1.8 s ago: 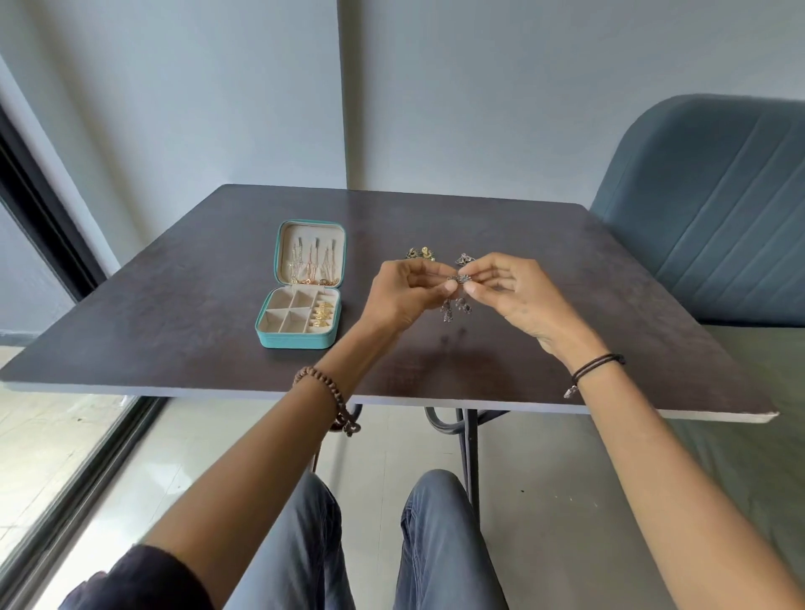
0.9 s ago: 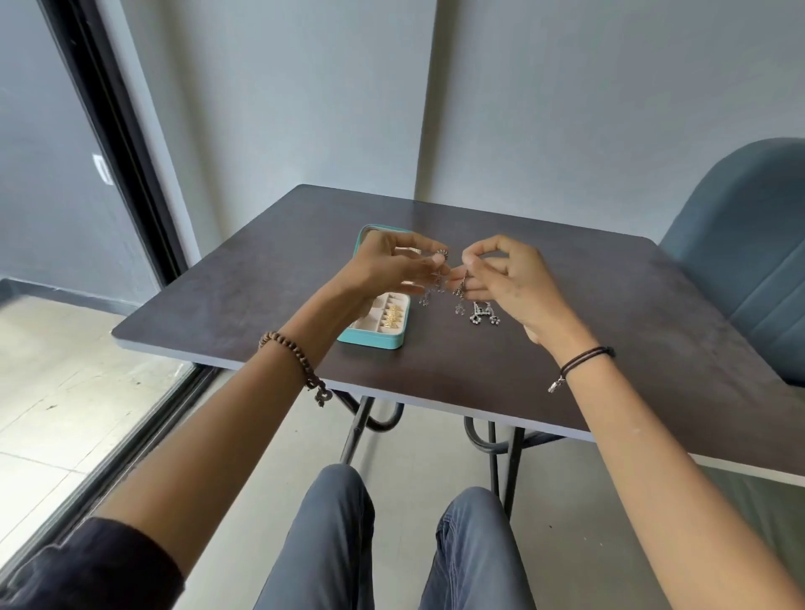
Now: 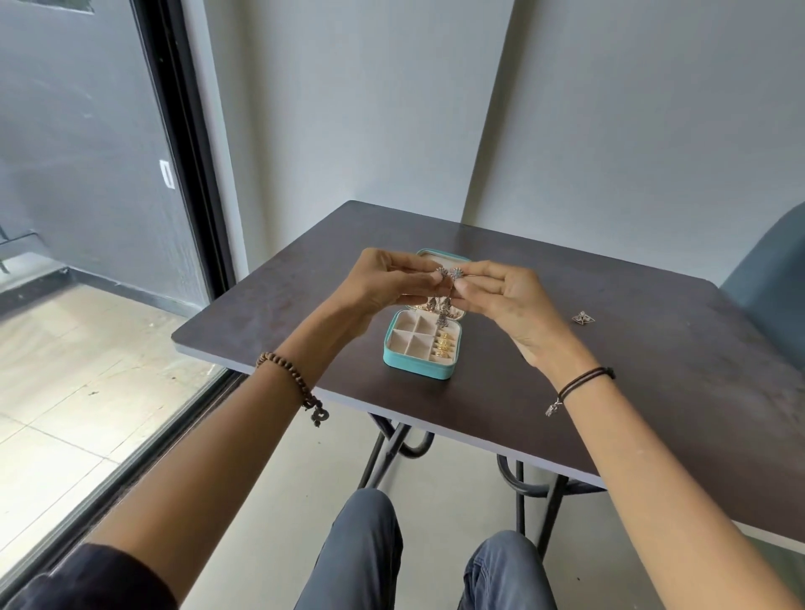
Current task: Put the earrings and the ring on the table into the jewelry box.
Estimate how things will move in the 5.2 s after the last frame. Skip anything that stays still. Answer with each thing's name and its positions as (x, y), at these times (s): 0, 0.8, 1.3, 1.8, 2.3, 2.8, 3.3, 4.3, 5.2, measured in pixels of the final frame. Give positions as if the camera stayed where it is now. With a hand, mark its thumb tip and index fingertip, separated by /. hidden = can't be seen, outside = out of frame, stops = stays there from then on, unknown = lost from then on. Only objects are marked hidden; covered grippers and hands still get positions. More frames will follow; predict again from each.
pair of silver dangling earrings: (444, 294) (413, 307) (410, 321) (407, 321) (409, 319) (403, 322) stops
pair of silver dangling earrings: (538, 349) (538, 349) (538, 349) (538, 349) (538, 349) (536, 348) (533, 347) (524, 330) (453, 299)
left hand: (439, 281)/(438, 276) (406, 296)/(407, 294) (405, 308)/(407, 313) (398, 312)/(401, 314) (396, 306)/(406, 305) (476, 318)/(488, 315) (522, 331)/(512, 334) (539, 306)/(530, 305) (457, 284)/(456, 281)
right hand: (458, 287)/(454, 275) (422, 301)/(417, 292) (417, 315)/(412, 308) (413, 318)/(409, 307) (425, 315)/(422, 306) (500, 321)/(500, 317) (547, 328)/(550, 325) (539, 310)/(541, 303) (467, 281)/(470, 277)

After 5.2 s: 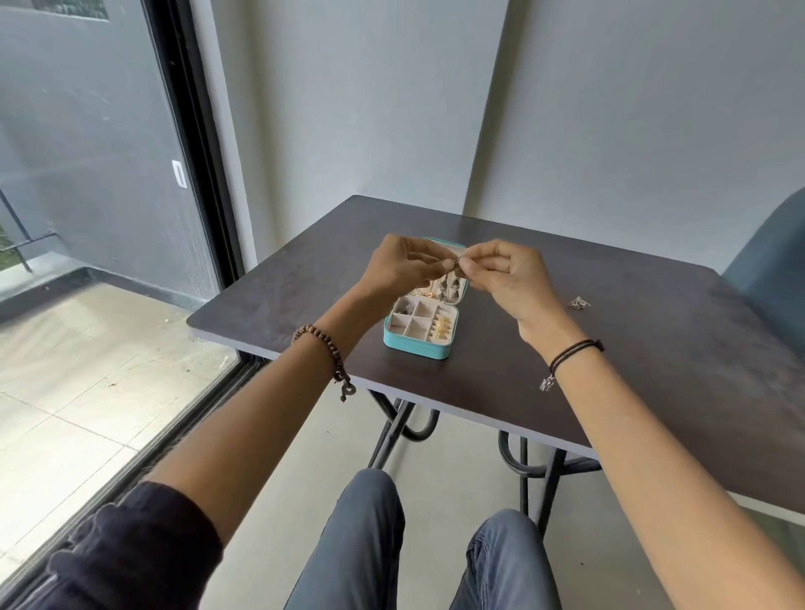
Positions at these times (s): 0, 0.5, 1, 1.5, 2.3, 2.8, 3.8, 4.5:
pair of silver dangling earrings: (449, 283) (432, 291) (424, 302) (427, 301) (441, 304) (424, 312) stops
left hand: (452, 267)/(450, 265) (428, 277)/(427, 274) (422, 294)/(422, 291) (422, 300)/(421, 295) (440, 299)/(436, 285) (517, 285)/(521, 289) (530, 287)/(524, 286) (533, 284)/(527, 287)
right hand: (461, 264)/(463, 260) (446, 273)/(447, 269) (436, 289)/(436, 286) (433, 299)/(434, 292) (445, 300)/(447, 293) (529, 289)/(532, 287) (540, 291)/(541, 287) (535, 290)/(531, 286)

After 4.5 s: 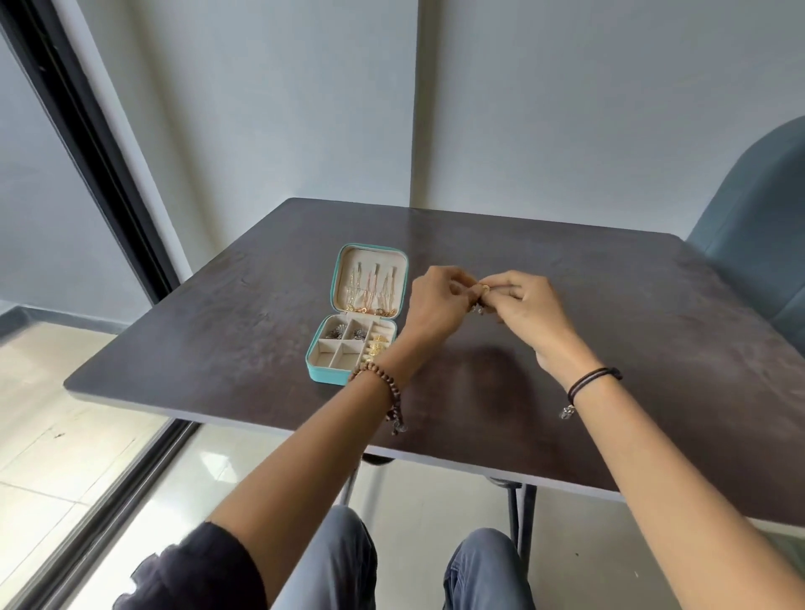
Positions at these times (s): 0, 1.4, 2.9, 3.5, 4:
pair of gold earrings: (479, 299) (316, 348) (326, 359) stops
left hand: (479, 285)/(474, 288) (311, 330)/(310, 325) (326, 346)/(324, 342) (318, 348)/(318, 344) (362, 325)/(364, 321)
right hand: (482, 292)/(477, 287) (326, 345)/(323, 333) (332, 347)/(330, 337) (345, 351)/(334, 347) (377, 329)/(371, 322)

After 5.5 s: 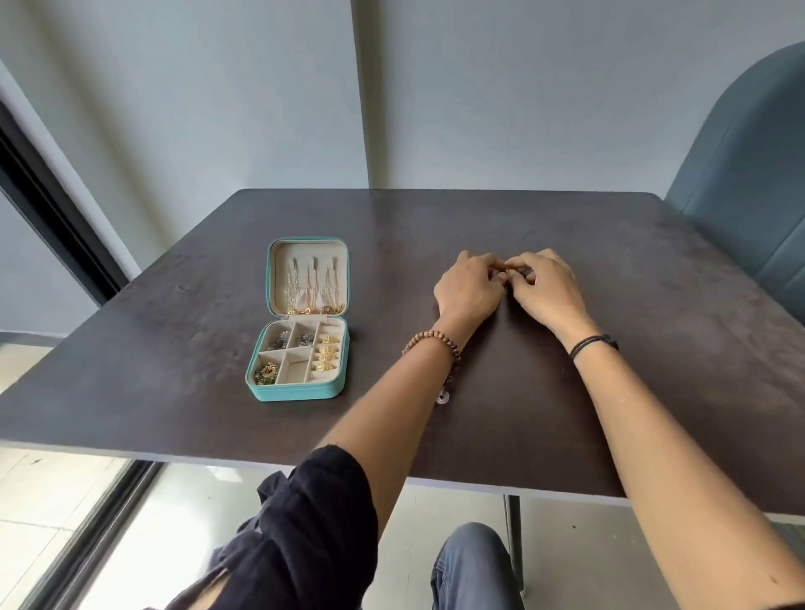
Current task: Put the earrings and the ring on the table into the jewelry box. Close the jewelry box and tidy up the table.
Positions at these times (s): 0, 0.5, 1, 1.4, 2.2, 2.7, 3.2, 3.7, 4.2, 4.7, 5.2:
ornate silver ring: (508, 273) (514, 280) (515, 283) (505, 274) (343, 312) (296, 360) (299, 368) stops
left hand: (503, 269)/(505, 265) (508, 271)/(513, 268) (505, 276)/(501, 267) (491, 270)/(493, 268) (337, 310)/(340, 302) (288, 352)/(291, 342) (290, 363)/(295, 350) (254, 345)/(258, 339) (248, 320)/(255, 316) (250, 307)/(264, 310) (246, 281)/(269, 280)
right hand: (511, 273)/(501, 267) (523, 277)/(517, 270) (529, 281)/(520, 272) (509, 275)/(502, 267) (347, 307)/(343, 297) (286, 351)/(291, 336) (297, 350)/(303, 340) (289, 358)/(291, 348) (312, 348)/(303, 344) (319, 331)/(307, 332) (325, 250)/(339, 265)

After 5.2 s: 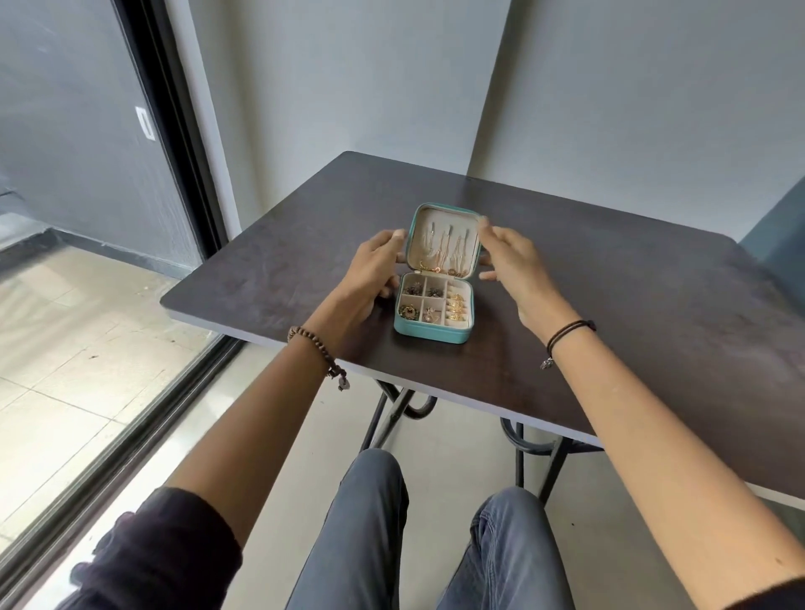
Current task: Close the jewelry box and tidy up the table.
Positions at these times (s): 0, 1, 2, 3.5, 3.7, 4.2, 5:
teal jewelry box: (438, 275) (436, 303) (438, 305) (435, 313) (439, 314) (447, 298) (438, 298)
left hand: (397, 232)/(407, 236) (392, 279)/(400, 301) (421, 288)/(406, 303) (422, 296)/(376, 288) (421, 297)/(369, 285) (371, 314)/(382, 299) (414, 269)/(404, 282)
right hand: (480, 220)/(474, 236) (468, 278)/(467, 282) (396, 262)/(428, 260) (391, 274)/(369, 271) (393, 287)/(372, 282) (391, 309)/(376, 304) (411, 320)/(397, 337)

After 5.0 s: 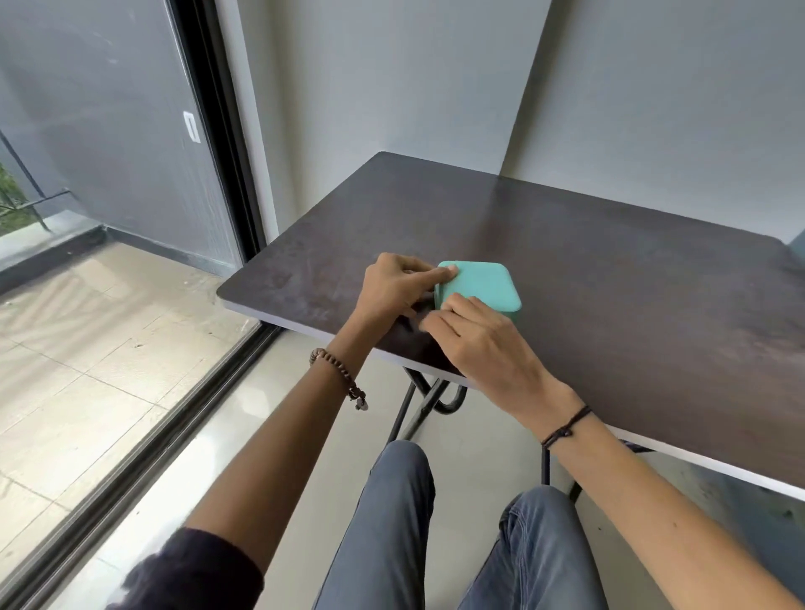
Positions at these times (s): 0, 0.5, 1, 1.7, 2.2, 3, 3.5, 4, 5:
teal jewelry box: (477, 294) (481, 298) (479, 297) (477, 299) (466, 299) (464, 299) (467, 299) (471, 246) (469, 185)
left hand: (454, 266)/(442, 279) (458, 267)/(447, 275) (457, 268)/(447, 275) (453, 266)/(446, 271) (446, 263)/(450, 273) (445, 260)/(450, 272) (458, 333)/(450, 272) (472, 272)/(463, 223) (461, 199)/(456, 179)
right hand: (451, 314)/(437, 330) (452, 335)/(458, 327) (483, 331)/(490, 329) (520, 314)/(538, 304) (520, 300)/(535, 293) (505, 286)/(511, 275) (513, 276)/(508, 302) (493, 241)/(489, 245) (480, 199)/(488, 190)

